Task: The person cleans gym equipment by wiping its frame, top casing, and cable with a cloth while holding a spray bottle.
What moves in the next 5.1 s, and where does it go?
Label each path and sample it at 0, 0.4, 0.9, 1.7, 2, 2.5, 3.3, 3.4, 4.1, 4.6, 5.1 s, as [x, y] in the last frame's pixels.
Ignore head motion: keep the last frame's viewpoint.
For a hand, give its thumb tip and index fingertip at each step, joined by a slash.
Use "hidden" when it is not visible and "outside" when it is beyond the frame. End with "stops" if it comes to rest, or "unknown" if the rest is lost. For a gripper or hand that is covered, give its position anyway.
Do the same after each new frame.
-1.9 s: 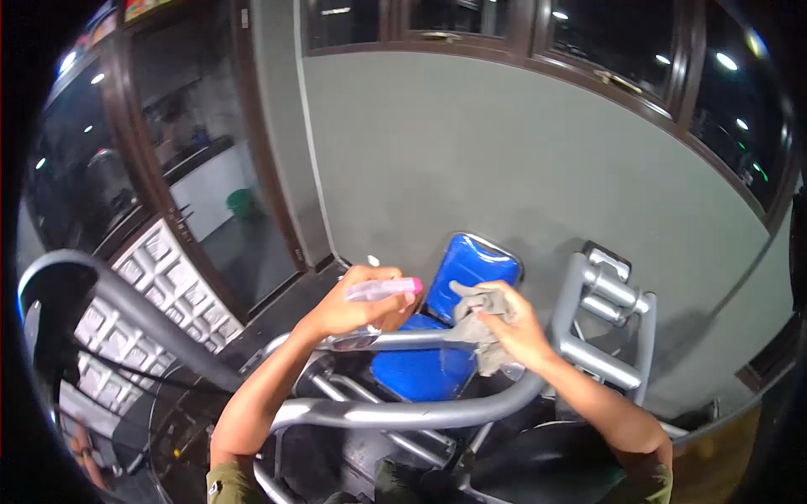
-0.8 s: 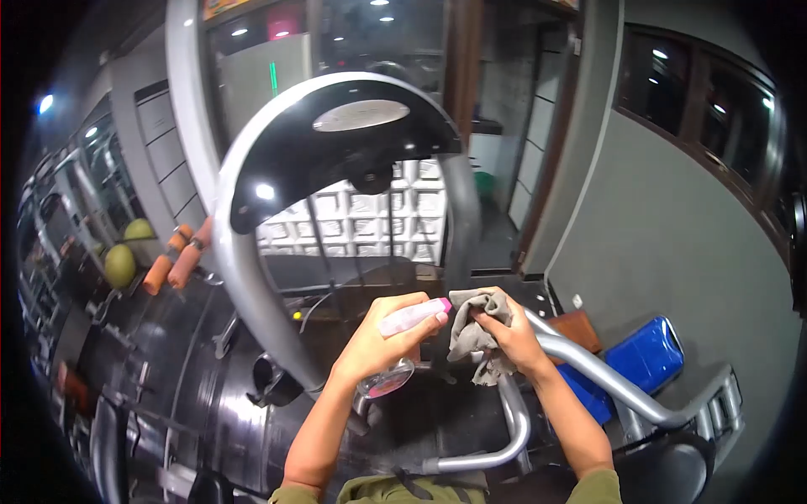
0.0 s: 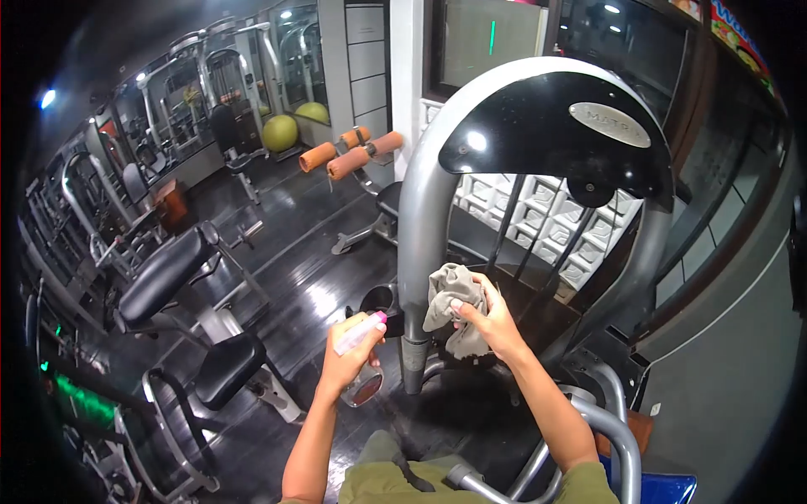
clear spray bottle with pink nozzle: [362, 360] [365, 347] [367, 324] [366, 327] [368, 329] [365, 328] [364, 325] [364, 326] [362, 324] [362, 326] [361, 335]
grey cleaning cloth: [455, 307] [440, 296] [428, 319] [406, 358] [414, 331] [422, 332] [423, 330] [415, 331] [397, 335] [419, 350] [431, 357]
left hand: [382, 327]/[382, 336] [388, 328]/[383, 338] [385, 320]/[379, 322] [390, 319]/[383, 324] [383, 321]/[380, 327] [381, 324]/[374, 329] [380, 322]/[374, 327] [380, 321]/[373, 327] [377, 318]/[372, 326] [378, 323]/[372, 327] [374, 343]/[369, 346]
right hand: [452, 305]/[454, 279] [450, 296]/[443, 274] [437, 310]/[438, 304] [415, 354]/[428, 353] [405, 325]/[426, 327] [418, 329]/[436, 326] [422, 324]/[437, 325] [408, 327]/[425, 327] [392, 330]/[407, 329] [412, 342]/[423, 343] [424, 351]/[434, 352]

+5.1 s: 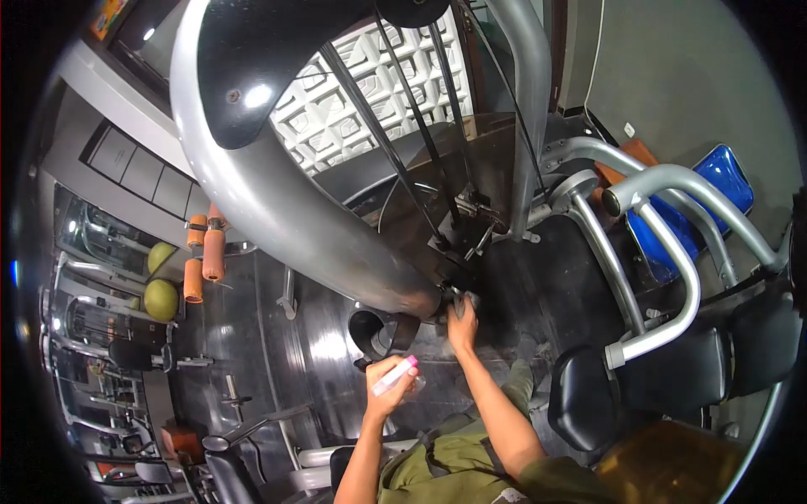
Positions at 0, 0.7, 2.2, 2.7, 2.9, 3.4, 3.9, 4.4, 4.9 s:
clear spray bottle with pink nozzle: [397, 377] [407, 373] [420, 374] [415, 377] [417, 375] [437, 351] [454, 308] [456, 306] [452, 312]
grey cleaning cloth: [460, 304] [451, 317] [459, 320] [458, 323] [461, 316] [481, 315] [501, 275] [460, 237] [446, 267]
left hand: [415, 368]/[415, 375] [426, 364]/[422, 366] [439, 364]/[435, 367] [434, 366]/[430, 369] [435, 364]/[432, 367] [450, 334]/[449, 337] [458, 292]/[461, 298] [459, 291]/[456, 289] [460, 300]/[455, 300]
right hand: [448, 308]/[456, 297] [442, 320]/[450, 312] [455, 317]/[461, 309] [446, 321]/[458, 313] [451, 318]/[457, 312] [481, 308]/[487, 295] [498, 276]/[502, 256] [461, 245]/[457, 226] [452, 273]/[441, 262]

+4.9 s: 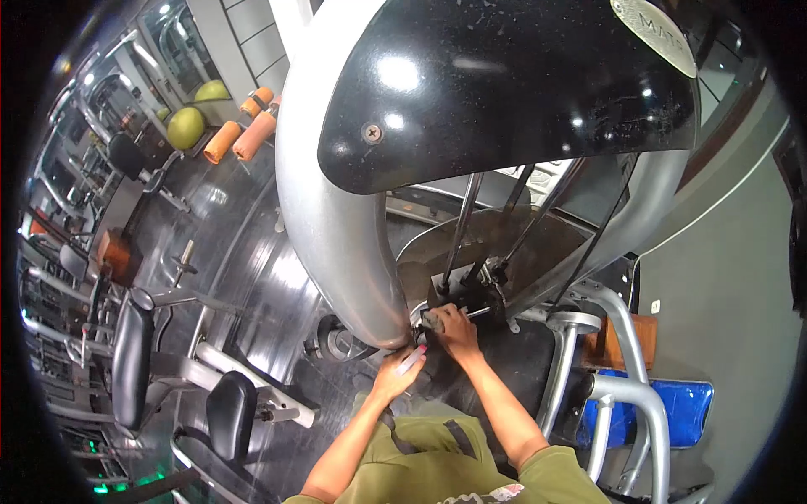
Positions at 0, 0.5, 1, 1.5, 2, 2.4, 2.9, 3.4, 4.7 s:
grey cleaning cloth: [432, 321] [435, 311] [431, 310] [434, 325] [436, 339] [441, 304] [433, 303] [437, 324] [456, 331]
right hand: [433, 329]/[433, 314] [439, 319]/[433, 302] [435, 318]/[428, 301] [436, 330]/[429, 316] [440, 347]/[431, 333] [440, 310]/[440, 295] [433, 309]/[434, 296] [442, 330]/[435, 315] [463, 316]/[461, 312]

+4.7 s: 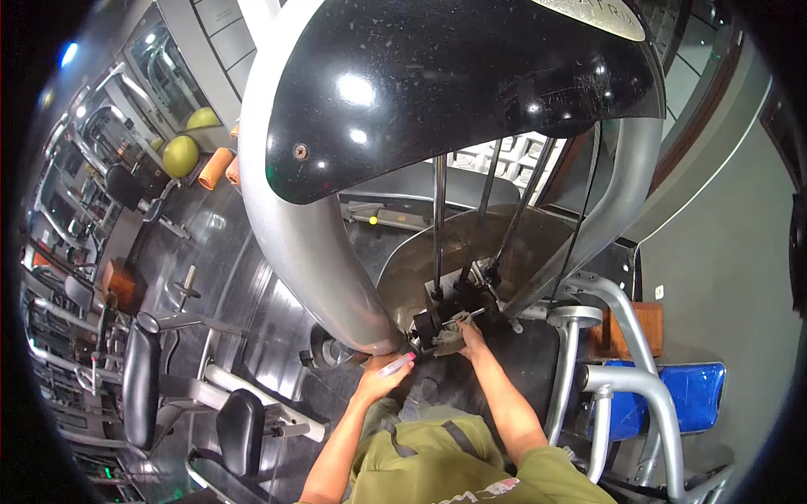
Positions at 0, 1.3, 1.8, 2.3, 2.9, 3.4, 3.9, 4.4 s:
clear spray bottle with pink nozzle: [396, 367] [395, 366] [396, 367] [392, 370] [326, 383] [319, 387] stops
grey cleaning cloth: [451, 334] [455, 323] [455, 319] [461, 317] [425, 323] [364, 336] [387, 321] [398, 340]
left hand: [410, 365]/[406, 367] [411, 365]/[408, 365] [410, 367]/[409, 365] [408, 368]/[406, 369] [340, 364]/[344, 371] [323, 363]/[334, 371] [314, 361]/[324, 357] [310, 355]/[318, 337]
right hand: [457, 319]/[454, 315] [463, 329]/[458, 317] [461, 324]/[459, 315] [455, 307]/[461, 295] [431, 327]/[434, 299] [366, 353]/[353, 332] [376, 322]/[380, 301] [389, 324]/[399, 314]

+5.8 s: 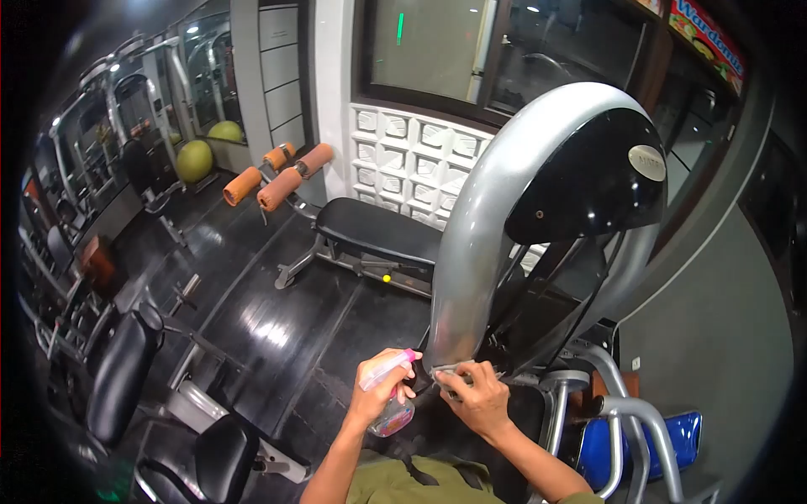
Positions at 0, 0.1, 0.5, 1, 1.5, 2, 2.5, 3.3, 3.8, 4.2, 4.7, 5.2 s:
clear spray bottle with pink nozzle: [390, 394] [383, 392] [366, 390] [349, 389] [362, 384] [402, 371] [426, 365] [436, 374] [408, 358] [389, 342] [373, 326] [378, 323]
grey cleaning cloth: [451, 375] [449, 376] [435, 383] [443, 372] [459, 360] [487, 347] [501, 343] [506, 306] [471, 312] [465, 302] [459, 312] [496, 323]
left hand: [407, 366]/[417, 359] [401, 363]/[410, 361] [388, 363]/[394, 372] [371, 365]/[378, 377] [389, 362]/[395, 369] [424, 347]/[432, 352] [441, 337]/[450, 334] [447, 338]/[452, 335] [423, 320]/[426, 329] [407, 305]/[413, 314] [395, 298]/[400, 311] [404, 301]/[409, 310]
right hand: [449, 390]/[442, 374] [448, 389]/[440, 373] [424, 391]/[423, 374] [434, 386]/[427, 370] [448, 364]/[452, 347] [478, 348]/[485, 334] [493, 333]/[497, 322] [486, 316]/[491, 300] [461, 333]/[453, 319] [449, 323]/[441, 303] [451, 324]/[441, 303] [483, 315]/[487, 296]

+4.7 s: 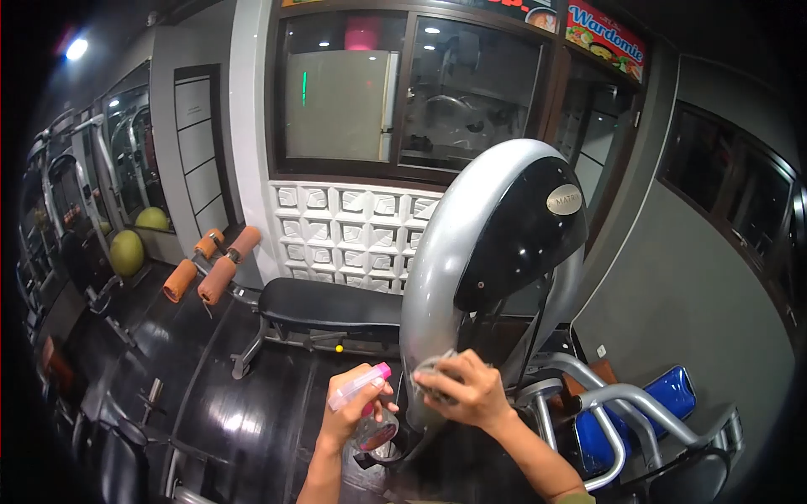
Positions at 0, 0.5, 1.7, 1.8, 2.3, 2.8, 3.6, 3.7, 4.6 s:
clear spray bottle with pink nozzle: [368, 409] [372, 406] [408, 394] [404, 392] [389, 386] [355, 361] [365, 314] [362, 315] [353, 330]
grey cleaning cloth: [435, 377] [468, 376] [468, 356] [457, 365] [450, 327] [440, 288] [495, 313] [489, 297] [479, 247]
left hand: [380, 382]/[385, 390] [389, 383]/[393, 387] [422, 371]/[423, 379] [417, 369]/[417, 378] [409, 367]/[407, 375] [383, 345]/[380, 355] [405, 285]/[400, 304] [400, 287]/[396, 309] [383, 302]/[394, 318]
right hand: [431, 388]/[419, 375] [455, 373]/[454, 358] [453, 360]/[454, 341] [449, 369]/[449, 351] [447, 340]/[444, 319] [436, 301]/[425, 282] [492, 319]/[491, 288] [484, 308]/[481, 277] [467, 237]/[457, 221]

